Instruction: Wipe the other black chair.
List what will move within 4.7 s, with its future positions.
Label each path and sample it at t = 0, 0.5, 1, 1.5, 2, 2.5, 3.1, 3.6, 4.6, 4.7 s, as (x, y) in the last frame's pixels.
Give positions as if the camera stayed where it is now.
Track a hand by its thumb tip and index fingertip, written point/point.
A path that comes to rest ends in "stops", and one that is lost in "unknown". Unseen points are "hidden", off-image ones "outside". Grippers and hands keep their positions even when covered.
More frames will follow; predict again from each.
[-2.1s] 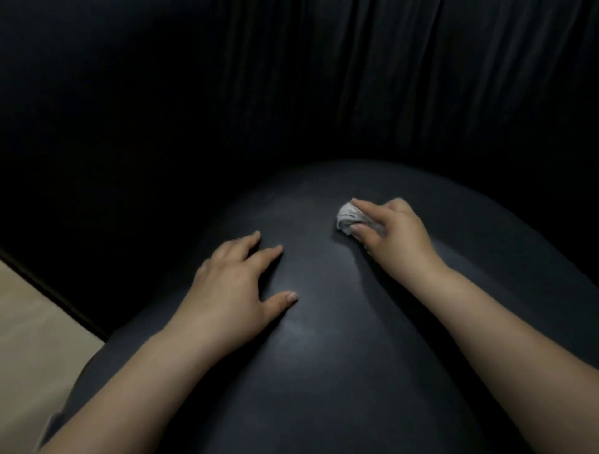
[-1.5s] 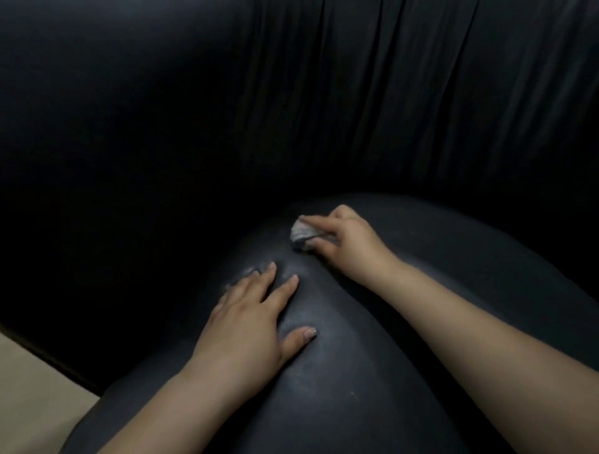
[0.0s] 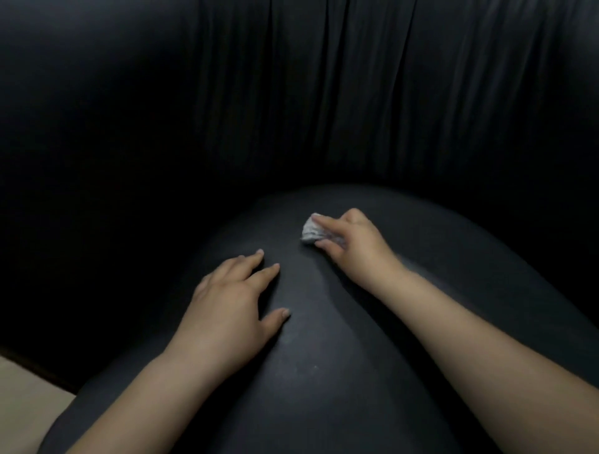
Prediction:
light grey rag: (316, 231) (350, 261) (332, 301) (256, 356) (244, 229) (236, 317) (316, 346) (407, 85) outside outside
left hand: (292, 305)/(280, 249) (323, 330)/(313, 272) (292, 345)/(289, 294) (227, 375)/(212, 315) (197, 396)/(177, 327) (213, 421)/(198, 345) (208, 417)/(207, 360) unknown
right hand: (319, 239)/(318, 214) (354, 273)/(350, 243) (337, 317)/(329, 281) (264, 381)/(247, 337) (245, 236)/(245, 209) (255, 323)/(227, 300) (331, 370)/(310, 324) (413, 134)/(374, 32) outside outside

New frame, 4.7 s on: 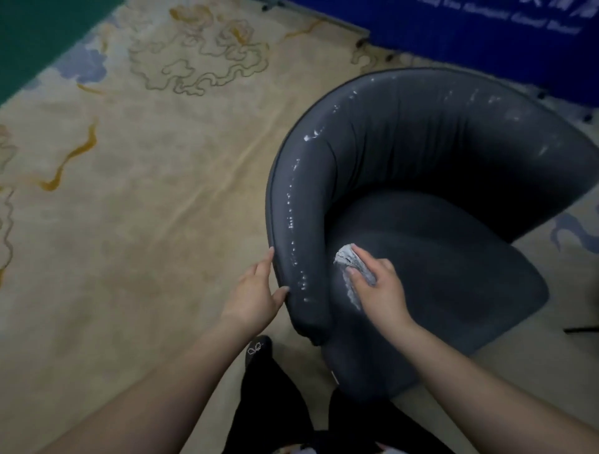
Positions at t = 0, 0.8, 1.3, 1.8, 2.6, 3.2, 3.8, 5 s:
light grey rag: (351, 265) (312, 273) (306, 257) (307, 239) (274, 219) (292, 182) (308, 157) (323, 137)
left hand: (288, 286)/(270, 245) (285, 290)/(273, 223) (286, 276)/(264, 215) (283, 270)/(267, 208) (283, 255)/(265, 196) (278, 220)/(268, 165) (276, 193)/(279, 141) (310, 154)/(304, 110)
right hand: (351, 268)/(354, 245) (311, 277)/(324, 256) (303, 260)/(315, 241) (306, 245)/(312, 222) (284, 229)/(278, 204) (292, 189)/(297, 166) (311, 160)/(320, 142) (324, 145)/(335, 124)

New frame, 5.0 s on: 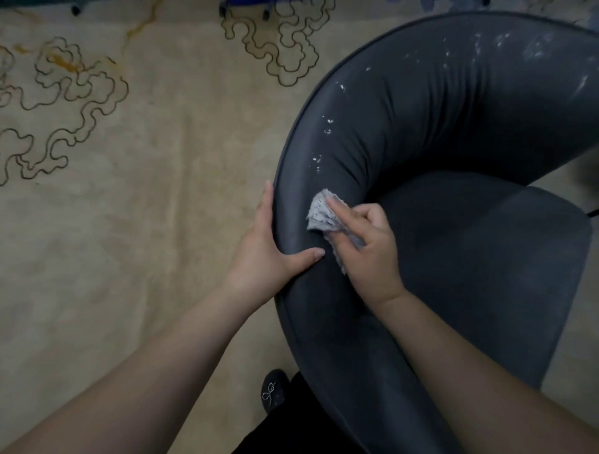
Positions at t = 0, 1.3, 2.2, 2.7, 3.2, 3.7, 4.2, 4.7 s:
light grey rag: (325, 216) (352, 220) (346, 141) (324, 127) (342, 84) (388, 44) (418, 39) (440, 45)
left hand: (321, 253)/(267, 182) (317, 228)/(276, 144) (302, 216)/(289, 122) (315, 173)/(307, 97) (323, 157)/(316, 82) (343, 117)/(349, 49) (367, 86)/(387, 27) (399, 65)/(426, 15)
right hand: (333, 226)/(336, 190) (350, 232)/(359, 199) (349, 147)/(362, 118) (330, 142)/(335, 102) (337, 93)/(352, 59) (385, 48)/(400, 23) (412, 44)/(433, 17) (434, 54)/(460, 26)

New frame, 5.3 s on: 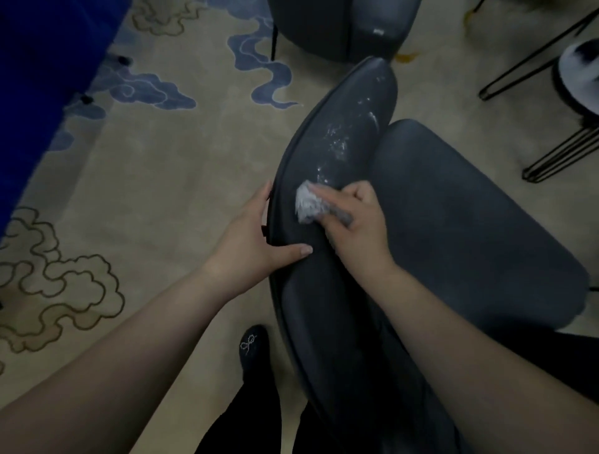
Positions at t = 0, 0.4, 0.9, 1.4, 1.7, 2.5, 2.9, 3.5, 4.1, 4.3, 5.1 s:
light grey rag: (312, 204) (318, 204) (335, 168) (331, 141) (321, 136) (326, 134) (338, 117) (365, 87) (358, 112) (373, 70) (352, 109)
left hand: (310, 249)/(293, 179) (312, 229)/(291, 158) (326, 182)/(309, 147) (336, 169)/(301, 138) (334, 173)/(290, 140) (336, 173)/(293, 142) (340, 171)/(300, 120) stops
right hand: (317, 209)/(317, 176) (319, 214)/(320, 182) (337, 178)/(338, 147) (334, 149)/(336, 116) (322, 144)/(322, 109) (329, 141)/(328, 106) (340, 125)/(344, 91) (363, 95)/(370, 69) (354, 122)/(364, 93) (371, 76)/(378, 54) (349, 123)/(359, 94)

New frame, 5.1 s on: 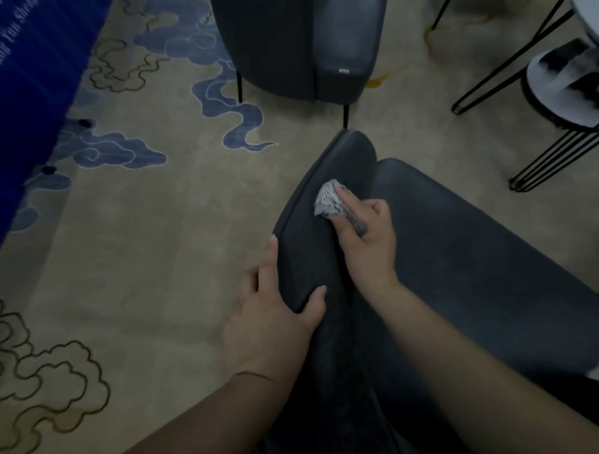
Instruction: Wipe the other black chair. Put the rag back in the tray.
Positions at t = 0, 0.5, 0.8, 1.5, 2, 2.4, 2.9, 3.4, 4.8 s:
light grey rag: (331, 201) (345, 222) (341, 203) (354, 404) (384, 353) (216, 250) (282, 149) (354, 35) outside
left hand: (325, 287)/(269, 234) (320, 286)/(270, 237) (309, 278)/(269, 235) (294, 282)/(266, 241) (204, 341)/(196, 271) (33, 268)/(62, 197) (99, 147)/(128, 102) (201, 12)/outside outside
right hand: (330, 216)/(337, 185) (347, 238)/(354, 207) (346, 211)/(349, 186) (358, 414)/(353, 385) (388, 358)/(402, 312) (206, 244)/(247, 201) (276, 146)/(321, 117) (346, 30)/(382, 15) outside

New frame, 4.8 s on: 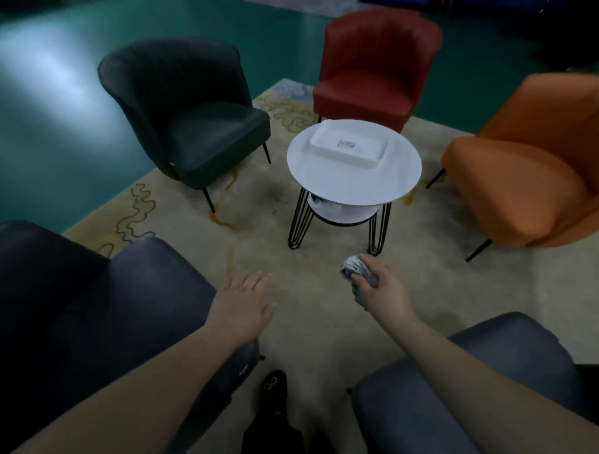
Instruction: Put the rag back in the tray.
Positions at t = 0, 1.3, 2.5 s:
light grey rag: (357, 271) (381, 124) (362, 137)
left hand: (276, 298)/(269, 267) (329, 124)/(328, 114) (336, 131)/(336, 125)
right hand: (356, 273)/(359, 255) (381, 124)/(379, 122) (359, 139)/(366, 138)

